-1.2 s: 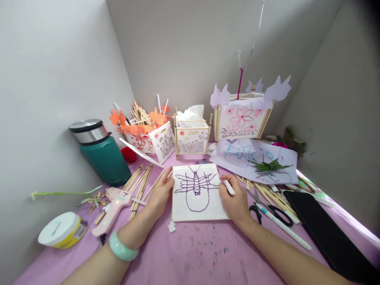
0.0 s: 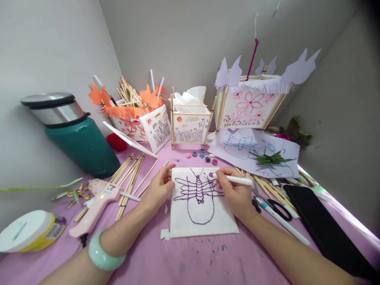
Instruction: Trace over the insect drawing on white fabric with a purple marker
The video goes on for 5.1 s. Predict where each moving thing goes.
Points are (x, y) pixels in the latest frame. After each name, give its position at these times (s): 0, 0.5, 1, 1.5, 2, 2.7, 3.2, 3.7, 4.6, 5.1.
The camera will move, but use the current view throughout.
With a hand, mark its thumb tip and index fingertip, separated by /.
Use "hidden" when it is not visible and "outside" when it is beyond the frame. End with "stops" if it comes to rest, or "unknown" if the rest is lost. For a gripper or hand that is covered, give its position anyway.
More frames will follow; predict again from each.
purple marker with white barrel: (230, 178) (227, 181) (225, 183) (224, 183) (222, 183) (225, 183) (222, 184) (221, 185) (225, 185) (222, 185)
right hand: (218, 172)/(217, 173) (215, 178)/(214, 178) (214, 179)/(214, 181) (213, 179)/(214, 181) (211, 180)/(212, 181) (213, 179)/(213, 181) (212, 180)/(213, 181) (211, 181)/(211, 182) (214, 181)/(214, 183) (212, 181)/(212, 181)

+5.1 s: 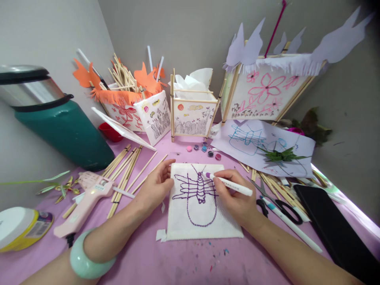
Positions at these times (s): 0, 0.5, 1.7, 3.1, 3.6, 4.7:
purple marker with white barrel: (228, 184) (227, 184) (222, 186) (227, 185) (231, 181) (236, 179)
right hand: (217, 179)/(216, 179) (215, 181)/(214, 180) (211, 186)/(209, 183) (215, 183)/(214, 181) (222, 177)/(217, 171) (227, 175)/(225, 177)

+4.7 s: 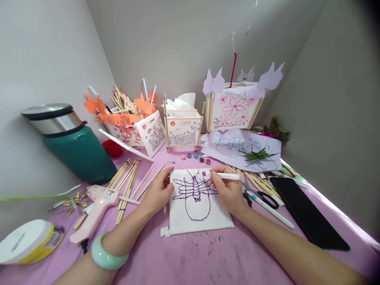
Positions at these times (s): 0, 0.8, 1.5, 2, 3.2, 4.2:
purple marker with white barrel: (220, 175) (217, 181) (219, 181) (214, 184) (215, 184) (182, 215)
left hand: (172, 184)/(173, 168) (173, 184)/(174, 169) (173, 184)/(174, 169) (172, 185)/(175, 169) (173, 185)/(175, 169) (188, 185)/(193, 198)
right hand: (213, 173)/(212, 175) (209, 180)/(209, 182) (210, 179)/(210, 181) (207, 184)/(205, 184) (208, 183)/(206, 183) (245, 227)/(234, 205)

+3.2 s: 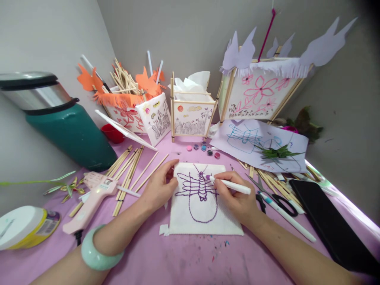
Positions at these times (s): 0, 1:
white fabric panel with purple insect drawing: (204, 197) (209, 205)
purple marker with white barrel: (227, 184) (186, 218)
left hand: (176, 180)/(179, 161) (195, 184)/(200, 198)
right hand: (218, 182)/(215, 182) (263, 242)/(253, 214)

